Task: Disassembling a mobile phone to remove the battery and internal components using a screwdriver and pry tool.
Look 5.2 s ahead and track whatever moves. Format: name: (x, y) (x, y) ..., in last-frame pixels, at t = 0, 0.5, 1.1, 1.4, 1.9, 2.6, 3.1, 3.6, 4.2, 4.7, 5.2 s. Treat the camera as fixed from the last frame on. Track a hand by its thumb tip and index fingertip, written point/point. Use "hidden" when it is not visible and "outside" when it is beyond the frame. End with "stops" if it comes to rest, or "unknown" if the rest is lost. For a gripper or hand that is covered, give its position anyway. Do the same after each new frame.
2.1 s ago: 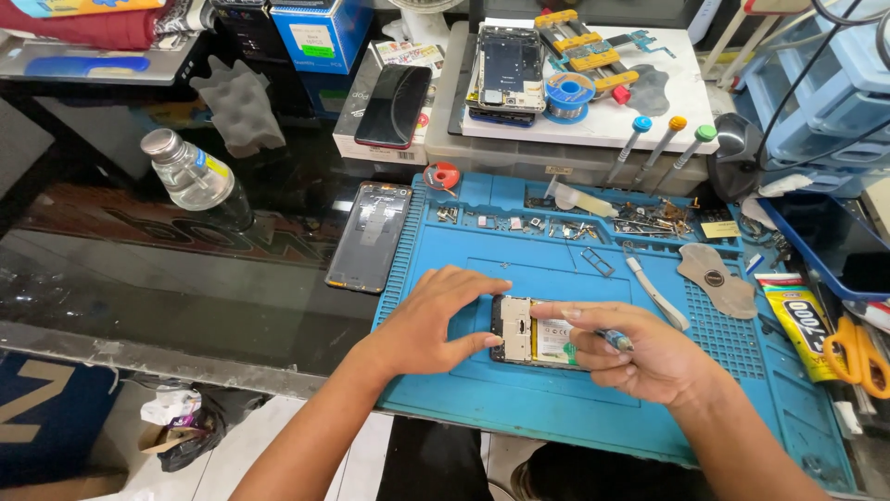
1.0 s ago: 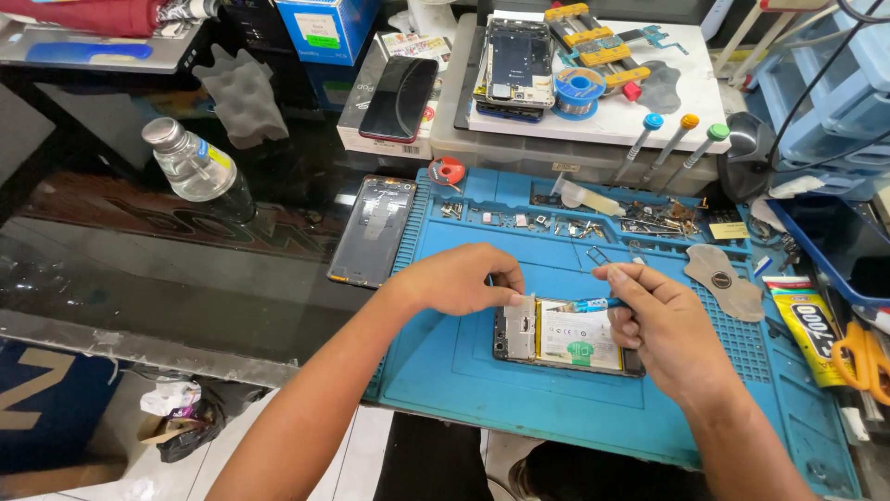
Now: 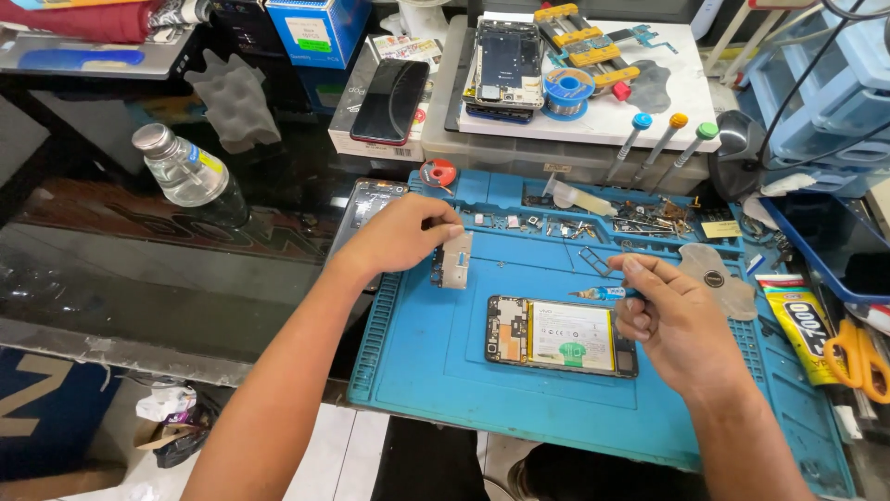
silver metal motherboard cover plate: (453, 260) (467, 239) (481, 238) (509, 235) (493, 244) (487, 250) (487, 249) (486, 250) (512, 253) (491, 217) (481, 220)
blue-handled pry tool: (612, 292) (624, 287) (593, 247) (594, 242) (591, 230) (569, 250) (571, 252) (571, 254) (560, 238) (578, 226) (557, 240)
left hand: (458, 227)/(459, 243) (452, 213)/(456, 221) (465, 217)/(470, 216) (494, 220)/(494, 205) (491, 246)/(496, 243) (467, 232)/(466, 240) (466, 232)/(465, 241) (467, 231)/(466, 241) (489, 238)/(491, 248) (484, 227)/(480, 234) (482, 237)/(470, 240)
right hand: (631, 263)/(609, 265) (640, 259)/(620, 261) (620, 272)/(603, 255) (613, 253)/(610, 238) (604, 241)/(592, 234) (595, 257)/(582, 246) (598, 259)/(581, 248) (597, 265)/(580, 256) (548, 253)/(541, 249) (588, 226)/(578, 213) (564, 243)/(560, 235)

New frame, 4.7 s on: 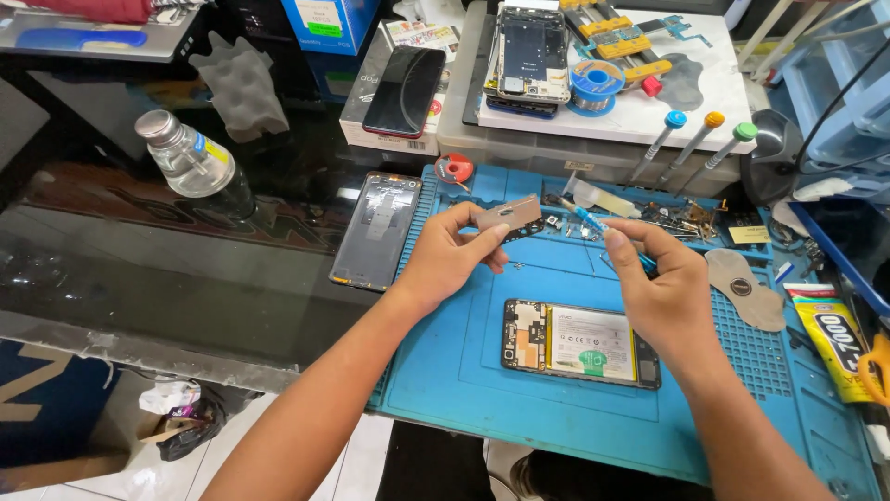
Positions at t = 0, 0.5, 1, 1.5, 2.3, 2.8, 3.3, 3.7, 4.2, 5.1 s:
silver metal motherboard cover plate: (510, 218) (499, 222) (503, 228) (496, 241) (496, 225) (494, 225) (494, 224) (492, 223) (493, 223) (512, 245)
blue-handled pry tool: (602, 231) (580, 245) (579, 249) (577, 258) (576, 260) (575, 257) (574, 259) (567, 260) (583, 254) (565, 251)
left hand: (502, 229)/(498, 236) (500, 239)/(487, 242) (500, 247)/(495, 246) (491, 245)/(494, 244) (511, 234)/(497, 233) (510, 232)/(495, 232) (508, 230)/(494, 231) (505, 225)/(490, 227) (509, 229)/(491, 228) (530, 250)/(522, 246)
right hand: (614, 231)/(603, 217) (587, 249)/(583, 240) (590, 256)/(581, 248) (576, 265)/(573, 254) (574, 266)/(576, 254) (575, 264)/(577, 253) (572, 263)/(576, 254) (563, 270)/(575, 242) (585, 261)/(582, 236) (555, 259)/(562, 253)

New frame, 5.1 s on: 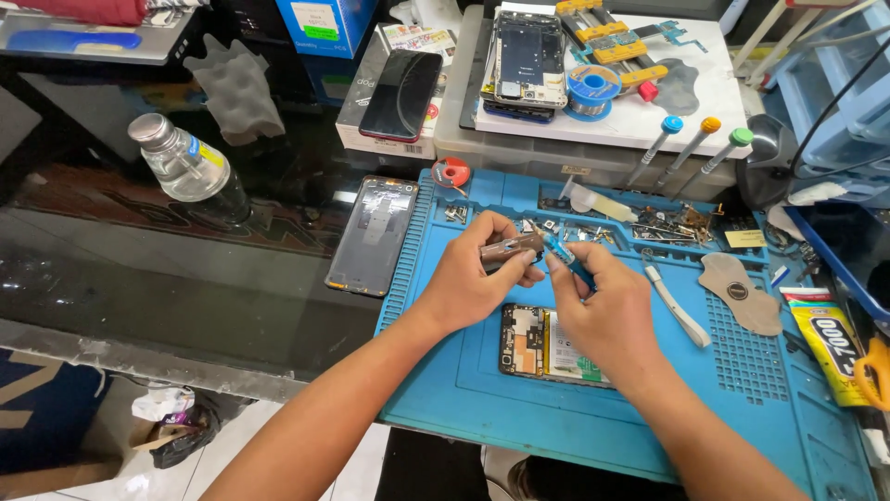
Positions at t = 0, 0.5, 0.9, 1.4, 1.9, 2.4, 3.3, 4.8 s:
silver metal motherboard cover plate: (510, 249) (514, 253) (517, 252) (503, 237) (476, 207) (473, 210) (477, 215) (492, 219)
blue-handled pry tool: (563, 255) (563, 254) (564, 251) (593, 235) (589, 239) (560, 246) (526, 258) (632, 199)
left hand: (528, 254)/(520, 250) (535, 259)/(525, 252) (539, 256)/(526, 250) (519, 244)/(511, 239) (489, 212)/(482, 212) (479, 203)/(478, 209) (472, 198)/(480, 206) (489, 221)/(498, 192)
right hand: (554, 263)/(560, 257) (555, 265)/(562, 259) (554, 262)/(558, 259) (583, 254)/(577, 262) (582, 261)/(577, 250) (573, 262)/(570, 247) (538, 270)/(532, 259) (633, 212)/(620, 211)

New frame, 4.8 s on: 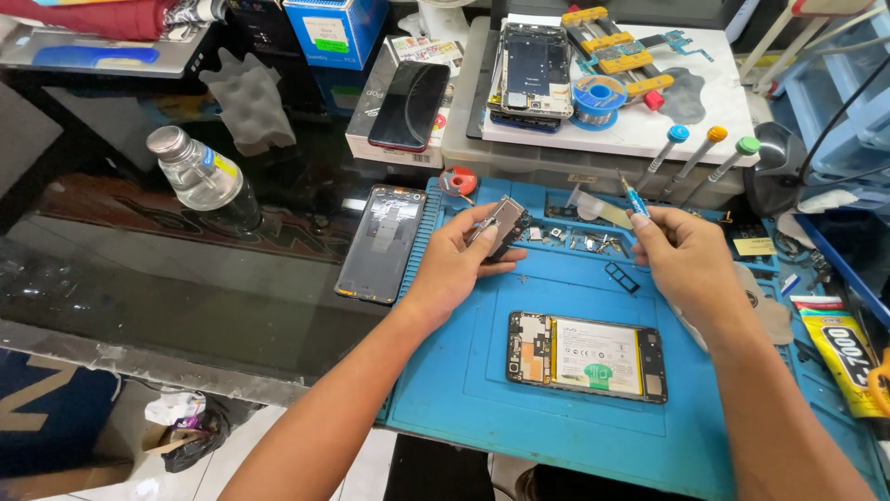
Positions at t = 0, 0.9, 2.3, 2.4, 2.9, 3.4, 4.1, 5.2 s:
silver metal motherboard cover plate: (498, 227) (500, 224) (503, 222) (504, 223) (505, 221) (502, 227) (505, 230) (516, 243)
blue-handled pry tool: (638, 207) (572, 265) (573, 264) (571, 265) (573, 263) (567, 267) (561, 270) (558, 253)
left hand: (496, 229)/(505, 201) (503, 239)/(504, 201) (501, 238)/(504, 205) (502, 239)/(505, 206) (506, 239)/(506, 210) (503, 239)/(503, 225) (501, 242)/(503, 228) (529, 259)/(525, 240)
right hand: (639, 220)/(627, 219) (572, 269)/(563, 251) (565, 266)/(558, 247) (569, 267)/(559, 248) (568, 269)/(561, 248) (565, 273)/(555, 253) (556, 276)/(553, 251) (549, 260)/(550, 252)

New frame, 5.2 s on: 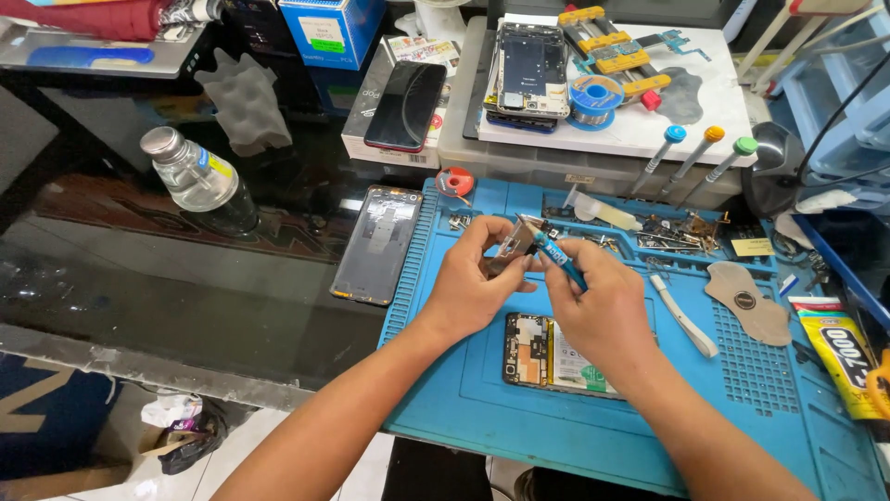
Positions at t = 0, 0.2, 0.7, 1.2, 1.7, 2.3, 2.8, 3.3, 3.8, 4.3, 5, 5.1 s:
silver metal motherboard cover plate: (512, 245) (518, 242) (520, 240) (509, 235) (470, 220) (476, 250) (481, 258) stops
blue-handled pry tool: (555, 255) (554, 257) (540, 255) (543, 252) (540, 261) (634, 223) (604, 251) (596, 277) (566, 317) (553, 331) stops
left hand: (526, 261)/(521, 242) (525, 260)/(521, 242) (523, 261)/(521, 239) (519, 253)/(512, 233) (482, 231)/(473, 215) (475, 247)/(477, 241) (480, 247)/(481, 240) stops
right hand: (546, 262)/(546, 254) (548, 256)/(551, 245) (545, 262)/(550, 248) (543, 258)/(546, 251) (543, 279)/(538, 279) (620, 233)/(619, 246) (622, 259)/(615, 260) (613, 284)/(608, 279) (564, 328)/(541, 322) (568, 318)/(548, 326) stops

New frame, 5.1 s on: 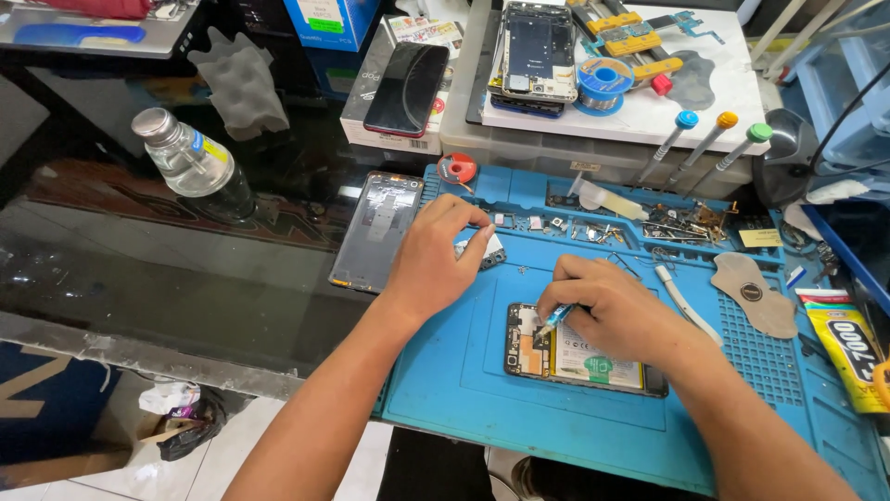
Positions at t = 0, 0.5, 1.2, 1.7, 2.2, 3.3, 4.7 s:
blue-handled pry tool: (558, 317) (567, 317) (567, 361) (551, 369) (604, 328) (592, 325) (586, 321)
right hand: (566, 307)/(553, 321) (576, 311)/(560, 321) (559, 339)/(562, 330) (573, 361)/(562, 332) (619, 317)/(563, 301) (614, 327)/(560, 303) (574, 314)/(555, 307)

